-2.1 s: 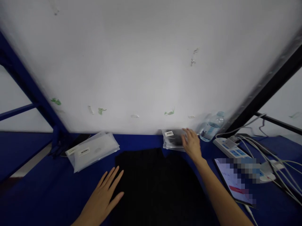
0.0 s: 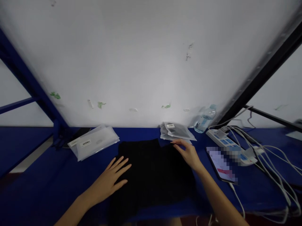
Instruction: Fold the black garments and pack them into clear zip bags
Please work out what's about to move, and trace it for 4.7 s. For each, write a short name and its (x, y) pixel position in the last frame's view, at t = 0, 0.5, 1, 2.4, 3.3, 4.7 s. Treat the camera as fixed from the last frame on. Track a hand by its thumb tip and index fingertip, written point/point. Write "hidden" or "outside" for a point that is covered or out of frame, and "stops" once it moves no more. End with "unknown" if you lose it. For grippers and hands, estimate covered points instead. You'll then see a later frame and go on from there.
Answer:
black garment: (153, 173) (151, 175) (150, 176) (151, 164) (137, 168) (136, 172)
left hand: (126, 179)/(132, 164) outside/(132, 206) unknown
right hand: (174, 145)/(171, 144) (186, 193)/(182, 185) (186, 175)/(184, 173) (177, 147)/(180, 148) (159, 157)/(161, 155) (146, 163)/(150, 160)

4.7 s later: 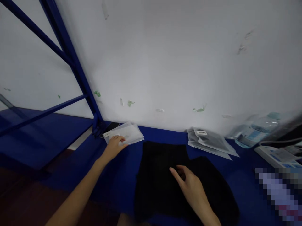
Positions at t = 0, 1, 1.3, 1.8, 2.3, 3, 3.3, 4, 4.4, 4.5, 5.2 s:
black garment: (165, 176) (191, 185) (168, 178) (166, 179) (169, 175) (168, 170) (164, 164) (165, 164) (162, 160) (162, 161) (164, 162)
clear zip bag with barcode label: (126, 134) (158, 156) (162, 158) (169, 159) (164, 161) (164, 160) (162, 162) (164, 166) (161, 164) (161, 165) (163, 163)
left hand: (128, 144)/(127, 143) (154, 166)/(154, 168) (162, 175)/(166, 177) (159, 170)/(162, 173) (164, 175)/(165, 178) (160, 175)/(165, 176) (163, 179)/(167, 185) (165, 173)/(170, 159) (178, 178)/(175, 165) (186, 176)/(185, 171) (146, 184)/(149, 185)
right hand: (173, 168)/(176, 166) (182, 188)/(178, 169) (174, 178)/(170, 164) (176, 185)/(169, 170) (173, 169)/(169, 170) (169, 180)/(169, 179) (163, 169)/(163, 171) (192, 168)/(189, 166) (183, 161)/(185, 168) (185, 161)/(187, 170) (185, 163)/(188, 173)

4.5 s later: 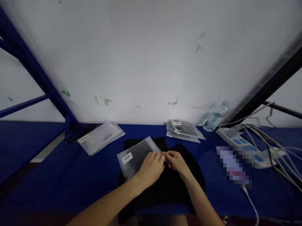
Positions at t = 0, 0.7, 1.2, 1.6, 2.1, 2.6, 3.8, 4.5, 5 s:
clear zip bag with barcode label: (140, 159) (142, 157) (139, 157) (144, 154) (168, 138) (186, 127) (196, 129) stops
black garment: (164, 185) (164, 185) (164, 185) (164, 185) (164, 185) (164, 185) (158, 176) (156, 175) (157, 173)
left hand: (163, 165)/(163, 160) (127, 181)/(131, 181) (127, 171)/(132, 157) (127, 172)/(131, 157) (127, 172)/(130, 157) (126, 172)/(131, 158) (130, 165)/(136, 155) (123, 209)/(133, 191) unknown
right hand: (162, 151)/(165, 159) (163, 153)/(165, 161) (153, 144)/(153, 147) (156, 145)/(159, 144) unknown

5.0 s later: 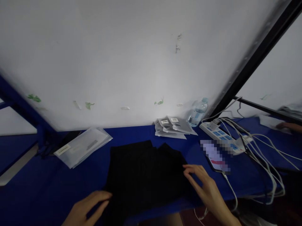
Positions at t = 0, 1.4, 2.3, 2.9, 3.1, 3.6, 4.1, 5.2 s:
black garment: (146, 176) (144, 168) (142, 169) (118, 175) (123, 172) (121, 173) (100, 177) (148, 168)
clear zip bag with barcode label: (84, 147) (84, 147) (84, 147) (84, 147) (84, 147) (84, 147) (84, 147) (120, 161)
right hand: (185, 173)/(184, 172) (181, 148)/(182, 150) (180, 150)/(182, 148) (142, 169)/(140, 165) (156, 157)/(160, 156) (154, 152)/(159, 150) (114, 186)/(116, 174) (157, 168)/(155, 162)

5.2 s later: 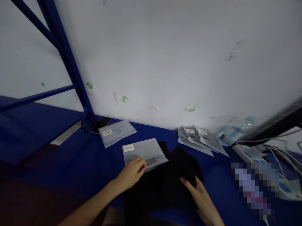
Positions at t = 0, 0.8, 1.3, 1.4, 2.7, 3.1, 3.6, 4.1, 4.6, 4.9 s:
black garment: (183, 171) (149, 169) (152, 164) (153, 163) (151, 156) (151, 155) (151, 154) (148, 159) (148, 160) (151, 160)
clear zip bag with barcode label: (144, 154) (150, 150) (147, 152) (146, 152) (148, 150) (149, 150) (148, 152) (144, 158) (144, 159) (147, 159)
left hand: (145, 166)/(146, 171) (142, 161)/(144, 163) (144, 164)/(145, 166) (144, 164)/(146, 166) (148, 162)/(150, 163) (142, 169)/(143, 169) (139, 164)/(135, 171) (131, 171)/(124, 179) (131, 172)/(123, 180) (138, 173)/(132, 181)
right hand: (181, 174)/(178, 168) (157, 170)/(149, 161) (157, 159)/(153, 162) (155, 160)/(152, 162) (154, 157)/(153, 154) (156, 161)/(155, 157) (141, 173)/(136, 172) (164, 167)/(159, 168) (169, 164)/(167, 165) (169, 154)/(161, 158)

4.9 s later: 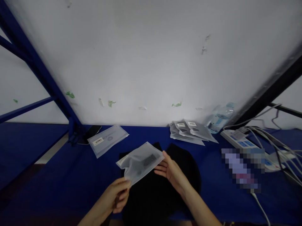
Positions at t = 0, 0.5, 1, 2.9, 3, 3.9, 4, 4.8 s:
black garment: (144, 162) (190, 130) hidden hidden hidden hidden hidden hidden
clear zip bag with barcode label: (141, 162) (188, 128) (187, 126) stops
black garment: (159, 188) (159, 188) (155, 178) (153, 182) (154, 181) (164, 165) (161, 164) (157, 169)
left hand: (133, 178)/(128, 188) (140, 187)/(143, 167) (130, 173)/(135, 163) unknown
right hand: (162, 152)/(155, 157) (189, 134)/(192, 135) (178, 131)/(179, 137) (190, 194)/(187, 194) (188, 180)/(188, 183) (196, 153)/(200, 157) (188, 151)/(190, 153) (177, 158)/(181, 162)

